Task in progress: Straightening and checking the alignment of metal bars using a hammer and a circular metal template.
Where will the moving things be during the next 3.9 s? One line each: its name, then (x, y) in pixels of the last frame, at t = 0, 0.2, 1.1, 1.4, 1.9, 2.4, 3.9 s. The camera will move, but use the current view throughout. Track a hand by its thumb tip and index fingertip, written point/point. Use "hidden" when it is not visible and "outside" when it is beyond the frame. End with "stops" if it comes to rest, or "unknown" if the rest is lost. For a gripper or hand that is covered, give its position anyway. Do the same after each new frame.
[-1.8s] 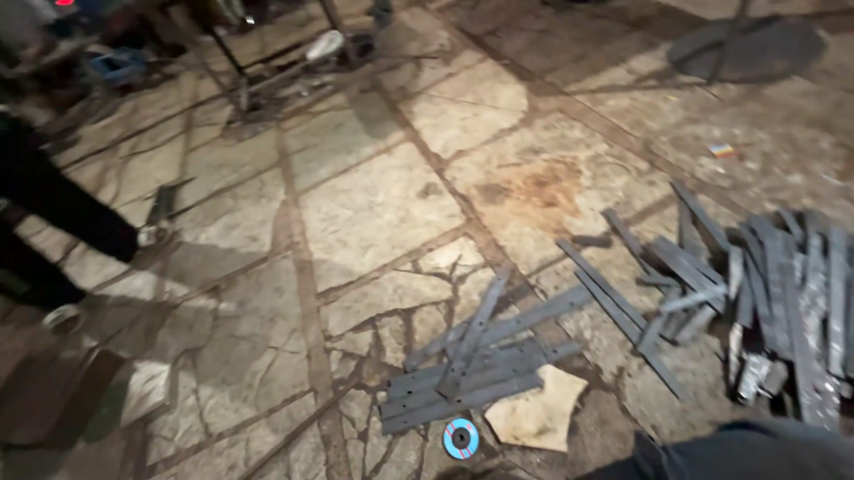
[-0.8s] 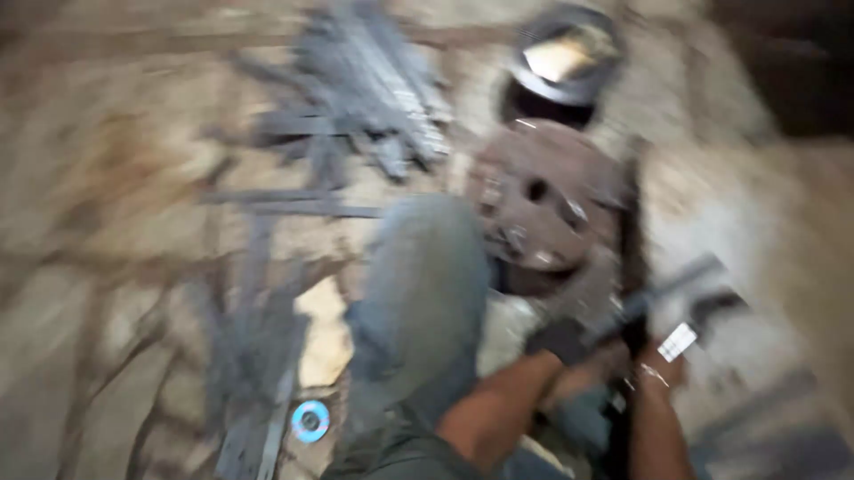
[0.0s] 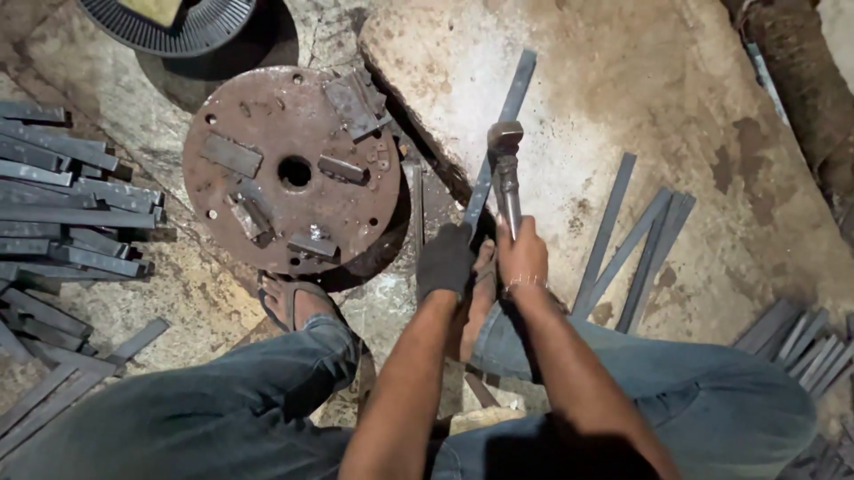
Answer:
metal-handled hammer: (506, 171) (523, 156) (529, 159) (550, 170) (555, 204) stops
gray flat metal bar: (496, 153) (495, 163) (483, 206) (473, 206) (482, 208) (483, 211) (501, 236)
long rusty square rod: (418, 233) (418, 233) (418, 233) (418, 233) (418, 233) (418, 233) (472, 171)
left hand: (481, 241)/(465, 233) (475, 246)/(467, 248) (460, 294)/(456, 292) (459, 293)/(452, 299) (472, 295)/(472, 303) (428, 274)/(405, 272) (475, 201)/(484, 190)
right hand: (504, 218)/(518, 222) (509, 216)/(524, 221) (523, 204)/(538, 209) (536, 213)/(556, 222) (491, 208)/(512, 195) (482, 206)/(482, 204) (501, 235)/(500, 232)

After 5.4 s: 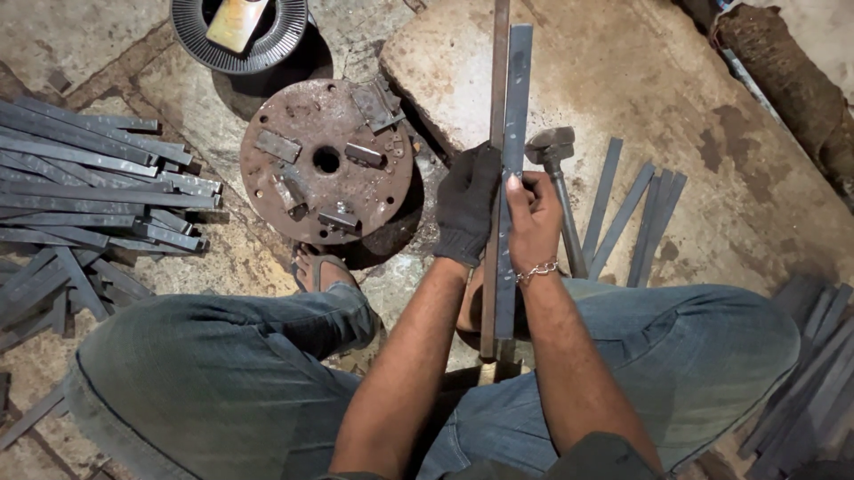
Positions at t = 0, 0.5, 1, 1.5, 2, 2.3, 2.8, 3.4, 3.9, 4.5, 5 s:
gray flat metal bar: (511, 180) (510, 179) (509, 181) (510, 179) (518, 186) (537, 176) (508, 183) (507, 182) (509, 180) (506, 183) (502, 193)
long rusty square rod: (494, 167) (493, 166) (491, 166) (493, 166) (487, 172) (487, 171) (491, 168) (490, 169) (491, 169) (488, 172) (484, 185)
left hand: (490, 154)/(494, 151) (488, 155)/(490, 152) (487, 154)/(487, 153) (487, 154)/(488, 151) (478, 158)/(484, 153) (480, 154)/(488, 146) (483, 154)/(486, 149) (483, 155)/(488, 151) (485, 155)/(489, 151) (480, 157)/(483, 156) (482, 165)/(479, 161)
right hand: (512, 181)/(510, 183) (511, 181)/(510, 183) (509, 182)/(509, 183) (509, 180)/(509, 181) (525, 180)/(514, 170) (550, 173)/(520, 163) (507, 190)/(509, 175) (507, 189)/(509, 176) (510, 189)/(509, 175) (513, 198)/(508, 176) (506, 201)/(504, 182)

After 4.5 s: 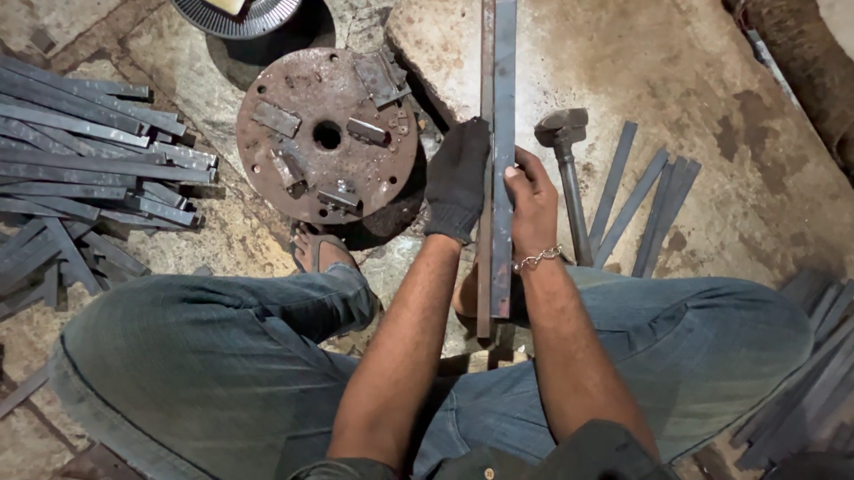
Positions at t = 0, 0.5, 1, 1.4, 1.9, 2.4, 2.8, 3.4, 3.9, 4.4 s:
metal-handled hammer: (568, 171) (568, 171) (568, 171) (568, 171) (568, 171) (564, 162) (606, 116) (548, 130) (547, 121) (568, 122)
gray flat metal bar: (503, 156) (499, 167) (500, 178) (507, 155) (517, 76) (519, 71) (518, 72) (525, 67) (528, 59) (527, 60)
long rusty square rod: (486, 144) (482, 157) (449, 229) (429, 218) (427, 195) stops
left hand: (478, 128)/(480, 127) (479, 137)/(476, 133) (453, 220)/(442, 225) (435, 199)/(426, 207) (476, 141)/(467, 155) (484, 132)/(469, 149) stops
right hand: (510, 172)/(506, 149) (503, 176)/(501, 156) (498, 183)/(506, 178) (509, 143)/(522, 143) (540, 97)/(558, 86) (553, 175)/(573, 168) (565, 124)/(574, 129) (539, 145)/(559, 147) (540, 138)/(557, 143) (547, 136)/(566, 145)

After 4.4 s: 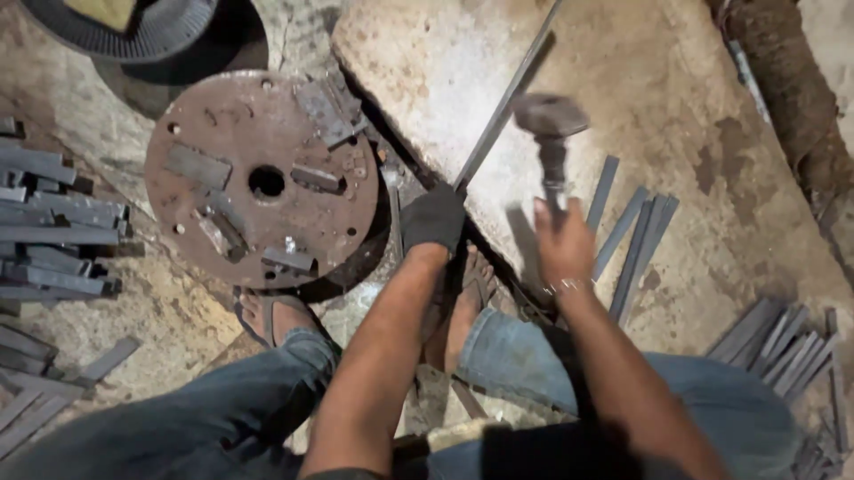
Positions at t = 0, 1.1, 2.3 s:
metal-handled hammer: (551, 157) (590, 137) (541, 188)
gray flat metal bar: (506, 100) (491, 113) (447, 143)
left hand: (461, 189)/(447, 201) (455, 196)/(440, 207) (435, 235)/(445, 255)
right hand: (534, 201)/(555, 205) (555, 179)/(577, 179) (549, 244)/(575, 238)

